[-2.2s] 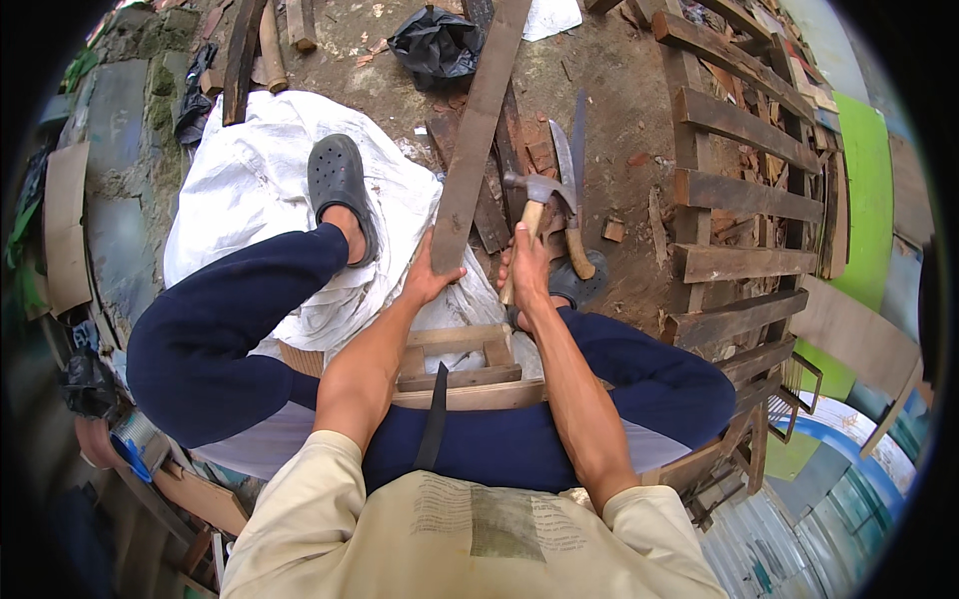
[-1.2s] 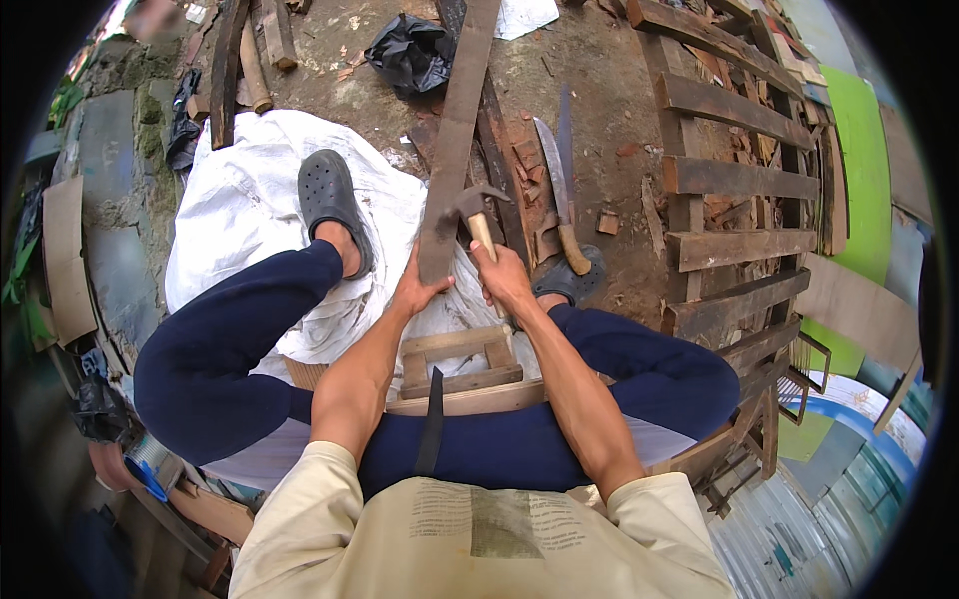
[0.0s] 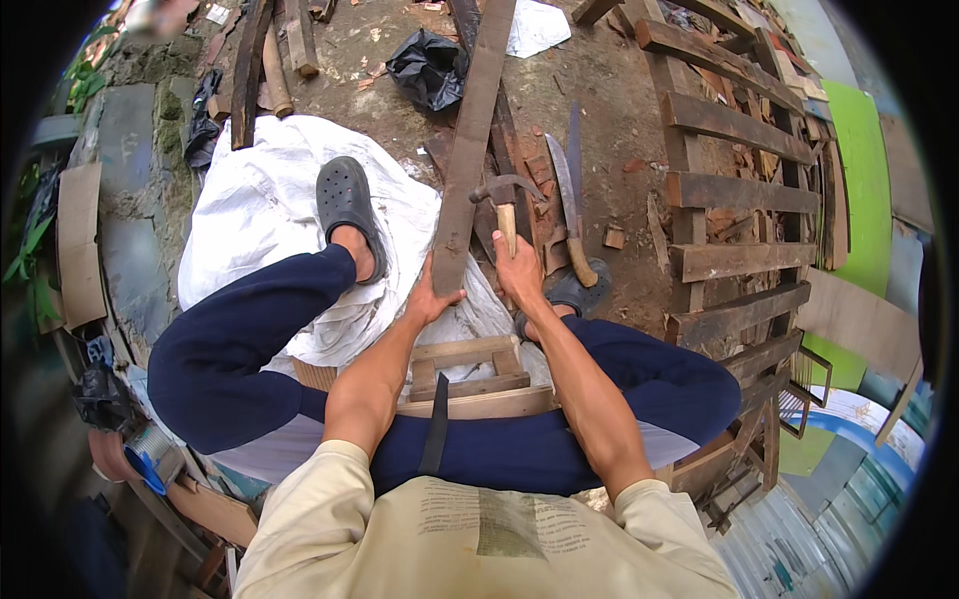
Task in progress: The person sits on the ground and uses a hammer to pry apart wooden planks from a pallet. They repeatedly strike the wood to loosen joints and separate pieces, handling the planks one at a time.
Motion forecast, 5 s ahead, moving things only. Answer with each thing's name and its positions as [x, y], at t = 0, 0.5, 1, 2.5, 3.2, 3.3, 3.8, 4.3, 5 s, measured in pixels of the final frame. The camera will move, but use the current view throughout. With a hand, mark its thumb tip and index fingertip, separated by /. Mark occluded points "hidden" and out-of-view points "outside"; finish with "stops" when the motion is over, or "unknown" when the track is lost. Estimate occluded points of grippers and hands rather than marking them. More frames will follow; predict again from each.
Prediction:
claw hammer with wooden handle: [506, 216] [475, 246] [483, 214] [546, 259] [501, 296] [504, 265] [519, 256] [523, 261] [576, 230]
long brown wooden plank: [472, 138] [475, 136] [476, 132] [459, 117] [472, 110] [473, 106] [478, 102] [488, 108] [492, 107]
left hand: [464, 295]/[430, 247] [466, 299]/[435, 253] [468, 299]/[433, 253] [424, 253]/[428, 241] [467, 300]/[414, 224] [466, 300]/[417, 228] [460, 294]/[409, 223] [469, 300]/[417, 226] [472, 295]/[432, 221]
right hand: [495, 233]/[498, 252] [478, 257]/[497, 260] [482, 238]/[499, 247] [548, 287]/[557, 267] [511, 313]/[540, 287] [509, 286]/[542, 269] [515, 282]/[549, 268] [524, 265]/[537, 260] [561, 262]/[557, 261]

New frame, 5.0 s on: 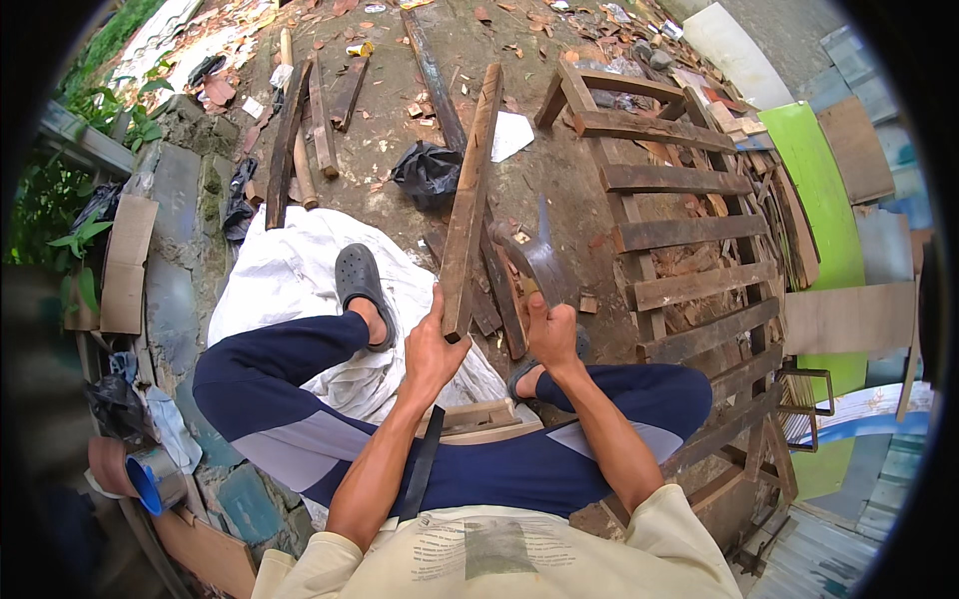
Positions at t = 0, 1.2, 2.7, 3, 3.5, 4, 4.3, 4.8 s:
claw hammer with wooden handle: [536, 274] [509, 289] [508, 310] [518, 295] [509, 308] [524, 306] [518, 292] [496, 288]
long brown wooden plank: [470, 195] [469, 204] [478, 212] [476, 211] [477, 217] [484, 213] [476, 212] [467, 216]
left hand: [464, 340]/[431, 282] [463, 348]/[433, 313] [455, 298]/[461, 308] [459, 296]/[463, 305] [452, 303]/[464, 319] [466, 292]/[477, 308] [453, 294]/[460, 309] [462, 325]/[453, 327]
right hand: [526, 295]/[528, 304] [513, 312]/[517, 288] [483, 333]/[518, 312] [518, 313]/[517, 293] [493, 338]/[516, 306] [506, 335]/[536, 306] [519, 322]/[523, 287] [522, 314]/[502, 279]

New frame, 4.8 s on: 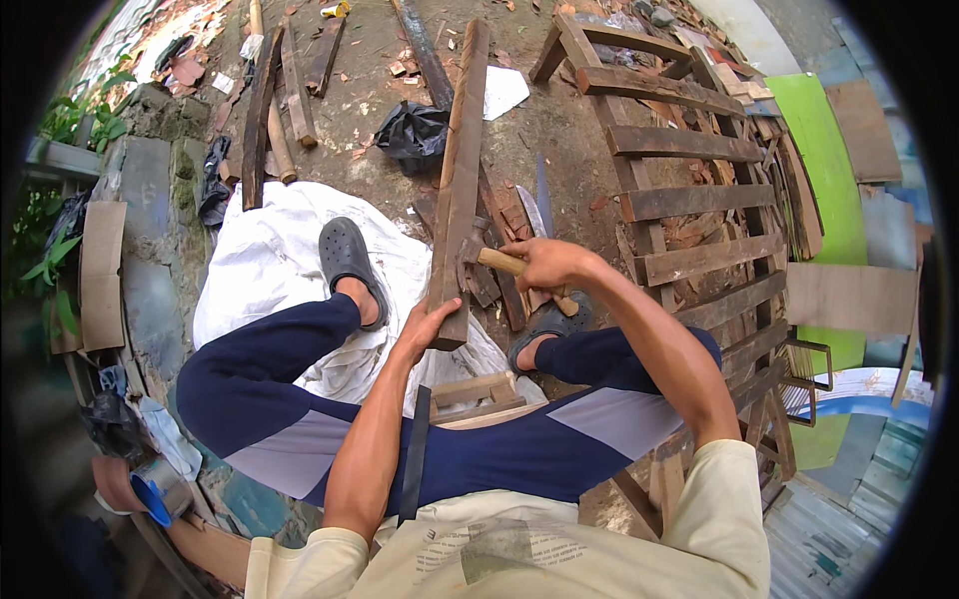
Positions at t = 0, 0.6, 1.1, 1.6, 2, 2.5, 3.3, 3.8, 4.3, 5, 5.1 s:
claw hammer with wooden handle: [496, 261] [467, 286] [484, 285] [490, 290] [483, 289] [466, 294] [432, 290] [438, 281] [437, 253] [428, 304] [428, 304]
long brown wooden plank: [460, 180] [457, 174] [469, 161] [464, 153] [461, 157] [456, 174] [445, 183] [433, 187] [452, 174] [440, 184] [441, 183]
left hand: [460, 300]/[450, 299] [447, 311]/[421, 304] [454, 253]/[443, 255] [457, 213]/[489, 204] [460, 214]/[475, 208] [434, 247]/[423, 245] [407, 295]/[410, 284] [400, 275]/[400, 278] [407, 291]/[406, 296] [416, 317]/[407, 317] [418, 317]/[408, 316]
right hand: [525, 289]/[502, 249] [473, 311]/[475, 295] [497, 316]/[491, 287] [507, 324]/[501, 289] [485, 317]/[488, 293] [453, 315]/[456, 300] [420, 293]/[421, 301] [426, 269]/[429, 275] [434, 287]/[448, 254] [446, 306]/[431, 295] [445, 303]/[430, 292]

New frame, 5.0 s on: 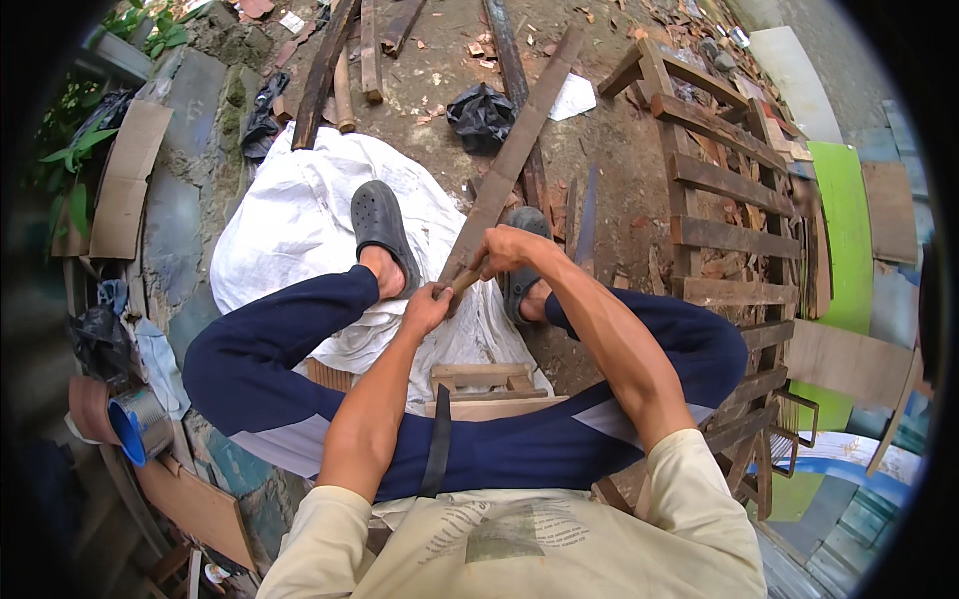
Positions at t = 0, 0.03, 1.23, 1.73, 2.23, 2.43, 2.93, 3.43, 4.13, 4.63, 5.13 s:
claw hammer with wooden handle: [466, 277] [467, 277] [460, 275] [455, 283] [444, 291] [439, 294] [399, 303] [438, 285] [482, 305] [556, 271] [557, 316]
left hand: [450, 288]/[437, 287] [452, 288]/[439, 286] [465, 279]/[463, 268] [467, 281]/[459, 273] [456, 285]/[440, 254] [458, 286]/[455, 277] [406, 287]/[408, 294] [427, 260]/[428, 279] [480, 275]/[476, 289] [557, 284]/[543, 280] [543, 326]/[551, 303]
right hand: [489, 281]/[474, 267] [489, 278]/[474, 265] [521, 149]/[499, 170] [501, 145]/[489, 146] [395, 240]/[404, 209] [428, 183]/[442, 153] [455, 253]/[459, 242] [484, 256]/[479, 260] [537, 267]/[533, 268] [602, 245]/[574, 269] [558, 293]/[550, 313]

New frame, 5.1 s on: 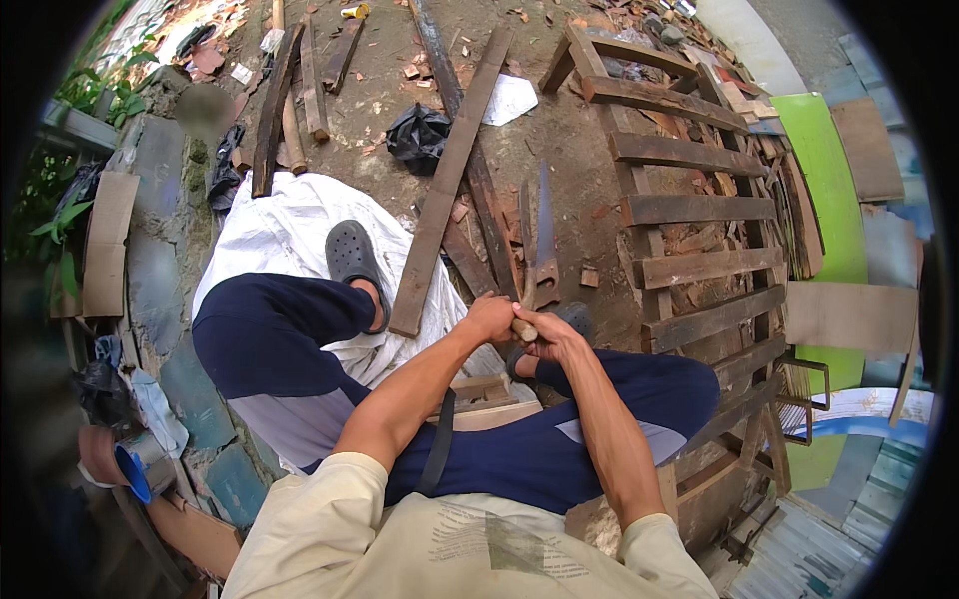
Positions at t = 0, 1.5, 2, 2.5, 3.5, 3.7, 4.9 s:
claw hammer with wooden handle: [521, 326] [496, 310] [501, 311] [496, 316] [501, 318] [501, 313] [499, 308]
long brown wooden plank: [447, 177] [449, 174] [448, 147] [444, 164] [452, 148] [454, 141] [439, 206]
left hand: [510, 339]/[516, 315] [430, 270]/[407, 257] [390, 275]/[354, 254] [354, 306]/[335, 281] [394, 243]/[377, 230] [385, 232]/[365, 217] [379, 262]/[367, 240]
right hand: [516, 303]/[511, 324] [483, 315]/[485, 319] [484, 322]/[491, 326] [483, 334]/[493, 335] [501, 345]/[506, 349] [493, 335]/[494, 337] [493, 330]/[500, 331]

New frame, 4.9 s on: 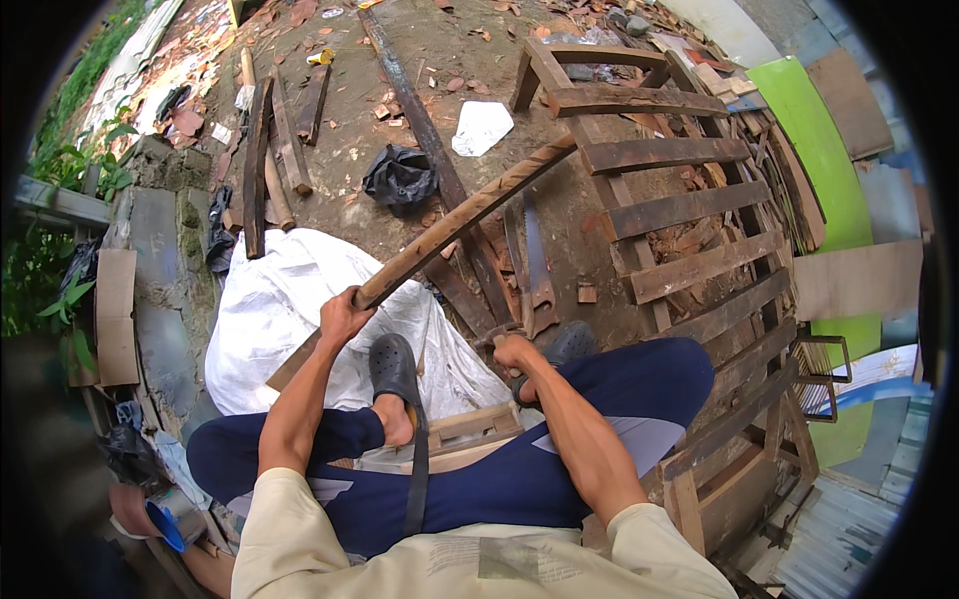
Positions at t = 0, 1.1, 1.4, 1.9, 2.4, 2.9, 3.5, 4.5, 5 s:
claw hammer with wooden handle: [499, 338] [513, 255] [516, 256] [509, 278] [492, 259] [504, 252] [511, 234] [528, 238] [539, 251]
long brown wooden plank: [423, 249] [446, 257] stops
left hand: [374, 310]/[360, 289] [422, 291]/[409, 271] [426, 288]/[405, 275] [420, 296]/[401, 282] stops
right hand: [495, 361]/[503, 361] [502, 283]/[516, 282] [503, 272]/[509, 281] [496, 288]/[504, 300] [484, 276]/[490, 287] [490, 271]/[495, 283] [488, 242]/[497, 247] [484, 237]/[489, 253] [491, 240]/[489, 258]

